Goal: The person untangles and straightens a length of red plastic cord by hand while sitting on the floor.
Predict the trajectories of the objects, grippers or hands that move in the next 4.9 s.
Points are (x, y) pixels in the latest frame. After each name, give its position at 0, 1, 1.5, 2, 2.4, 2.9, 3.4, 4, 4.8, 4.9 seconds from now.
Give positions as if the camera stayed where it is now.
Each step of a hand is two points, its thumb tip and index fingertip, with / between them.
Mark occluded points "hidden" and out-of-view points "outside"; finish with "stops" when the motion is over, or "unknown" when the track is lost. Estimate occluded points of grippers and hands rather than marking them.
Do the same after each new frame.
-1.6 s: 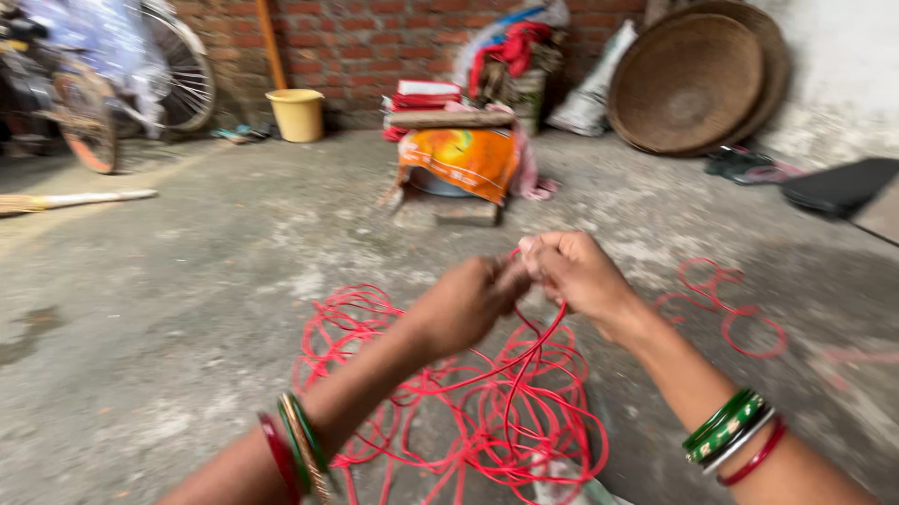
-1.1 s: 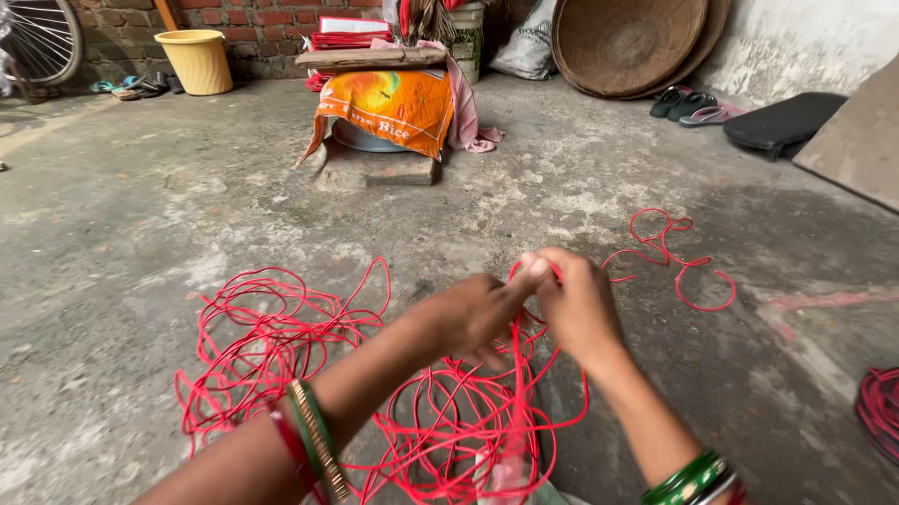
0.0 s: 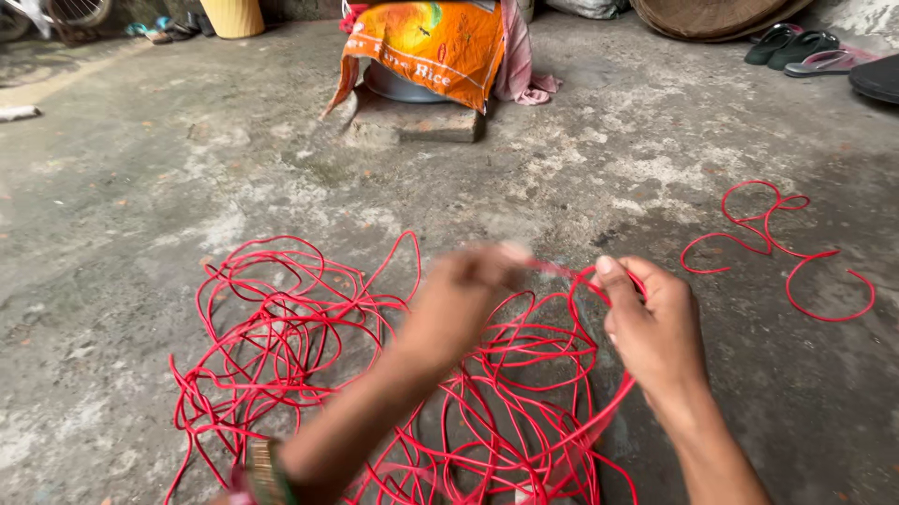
long tangled red plastic cord: (421, 379) (423, 360) (416, 351) (431, 362) (438, 359) (441, 359) (439, 381) (430, 367) (425, 336) (424, 337)
left hand: (506, 249)/(519, 265) (573, 322)/(543, 289) (255, 203)/(252, 232) (543, 226)/(520, 239) (401, 251)/(403, 255) (518, 260)/(523, 248) (386, 258)/(392, 224) (473, 272)/(504, 243) (551, 430)/(560, 375) (472, 429)/(506, 404)
right hand: (603, 267)/(592, 293) (585, 272)/(571, 298) (633, 261)/(621, 284) (633, 256)/(619, 277) (578, 288)/(570, 307) (577, 269)/(564, 283) (574, 262)/(566, 271) (565, 276)/(555, 290) (677, 244)/(655, 249) (714, 234)/(693, 240)

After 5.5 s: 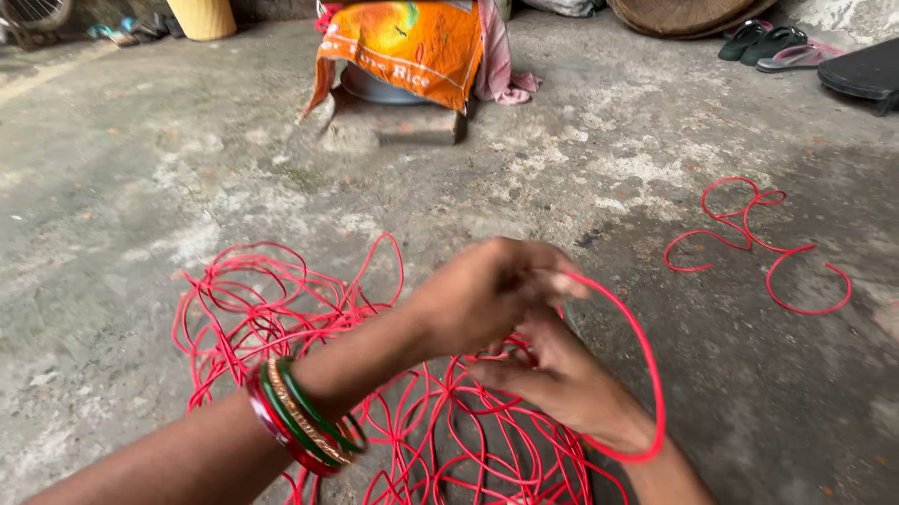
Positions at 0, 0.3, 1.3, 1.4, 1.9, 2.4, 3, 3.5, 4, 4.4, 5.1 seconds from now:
long tangled red plastic cord: (414, 393) (418, 388) (430, 375) (433, 377) (421, 379) (438, 368) (446, 368) (430, 358) (445, 355) (430, 361) (432, 346)
left hand: (540, 292)/(563, 283) (551, 302)/(562, 276) (583, 292)/(579, 296) (586, 282)/(573, 295) (472, 343)/(461, 335) (484, 214)/(494, 233) (522, 317)/(507, 310) (393, 336)/(401, 331) (558, 204)/(546, 157) (374, 349)/(347, 330) (507, 146)/(512, 153)
right hand: (493, 361)/(494, 298) (512, 341)/(511, 337) (536, 304)/(588, 232) (540, 298)/(562, 252) (594, 263)/(599, 270) (515, 307)/(542, 254) (652, 242)/(623, 277) (618, 250)/(605, 286) (580, 271)/(587, 320) (600, 256)/(601, 305) (548, 322)/(569, 278)

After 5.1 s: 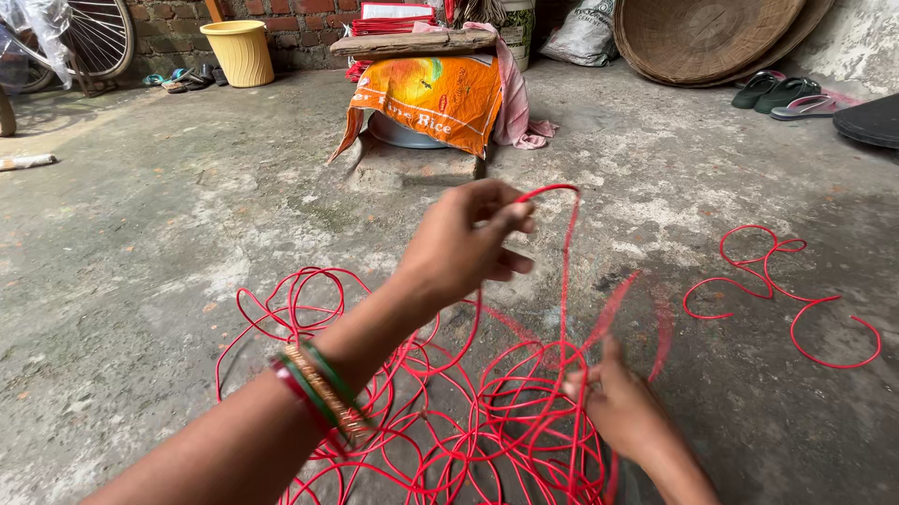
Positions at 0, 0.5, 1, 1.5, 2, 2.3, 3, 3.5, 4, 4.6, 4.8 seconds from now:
long tangled red plastic cord: (449, 393) (480, 398) (486, 399) (463, 394) (474, 394) (486, 396) (500, 394) (543, 420) (611, 393) (623, 376) (635, 371)
left hand: (524, 207)/(528, 212) (635, 279)/(619, 291) (620, 229)/(635, 224) (589, 405)/(578, 395) (560, 352)/(535, 348) (585, 345)/(583, 337) (498, 265)/(521, 234) (680, 369)/(722, 322) (630, 310)/(617, 301) (696, 265)/(704, 322) (686, 254)/(671, 297)
right hand: (565, 371)/(585, 326) (633, 328)/(609, 324) (589, 348)/(576, 343) (718, 289)/(699, 303) (648, 303)/(627, 307) (641, 307)/(624, 312) (746, 309)/(715, 325) (745, 332)/(711, 346) (872, 357)/(842, 359) (764, 333)/(753, 328) (772, 333)/(773, 322)

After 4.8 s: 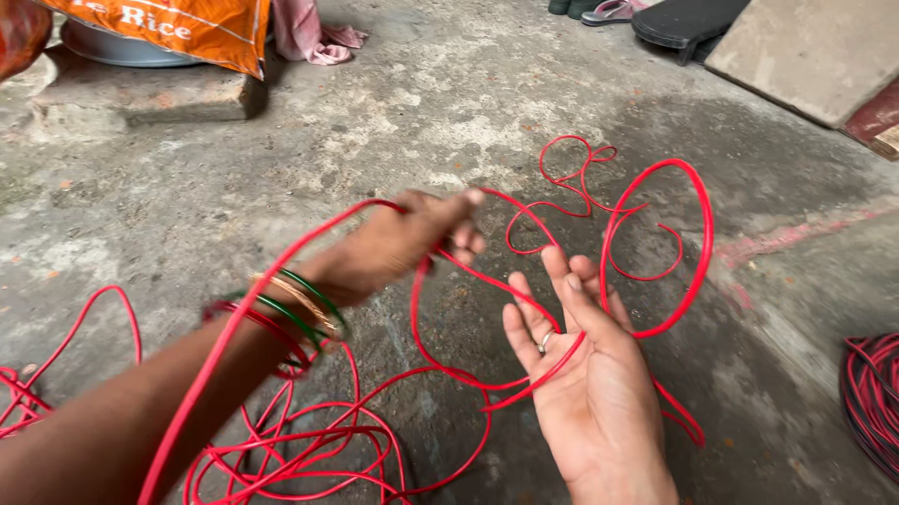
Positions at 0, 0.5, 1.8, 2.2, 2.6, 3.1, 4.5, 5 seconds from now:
long tangled red plastic cord: (428, 365) (423, 371) (542, 373) (527, 369) (582, 359) (580, 349) (559, 316) (547, 317)
left hand: (477, 194)/(470, 252) (491, 279)/(485, 262) (665, 231)/(666, 253) (548, 293)/(535, 306) (603, 285)/(599, 271) (544, 287)/(609, 249) (483, 251)/(510, 258) (407, 241)/(409, 256)
right hand: (575, 287)/(576, 271) (581, 273)/(590, 245) (618, 297)/(570, 278) (684, 331)/(718, 298) (628, 348)/(681, 287) (578, 277)/(636, 203) (599, 238)/(631, 189) (554, 167)/(542, 174)

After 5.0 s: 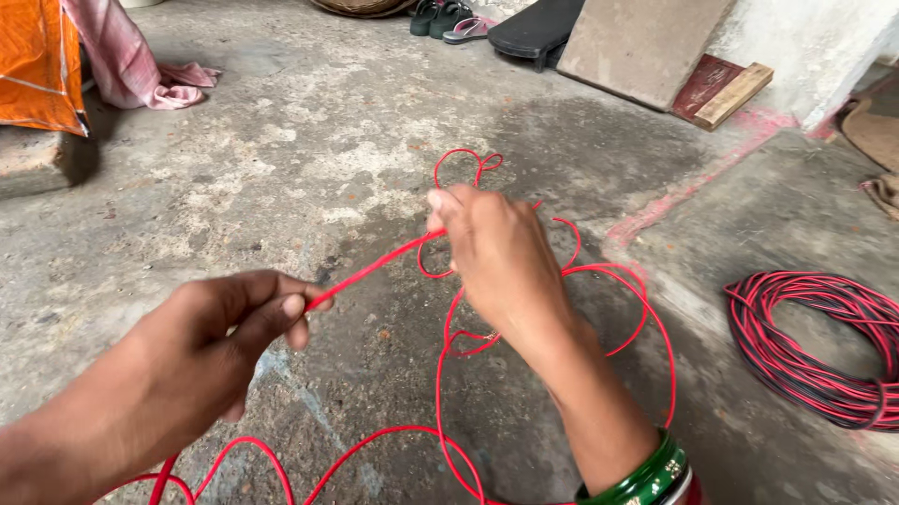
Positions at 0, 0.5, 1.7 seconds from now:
long tangled red plastic cord: (464, 358) (485, 346) (510, 345)
left hand: (290, 311)/(299, 325) (268, 353)/(255, 323) (282, 301)/(283, 307)
right hand: (436, 202)/(426, 209) (319, 315)/(308, 301) (310, 307)/(308, 275)

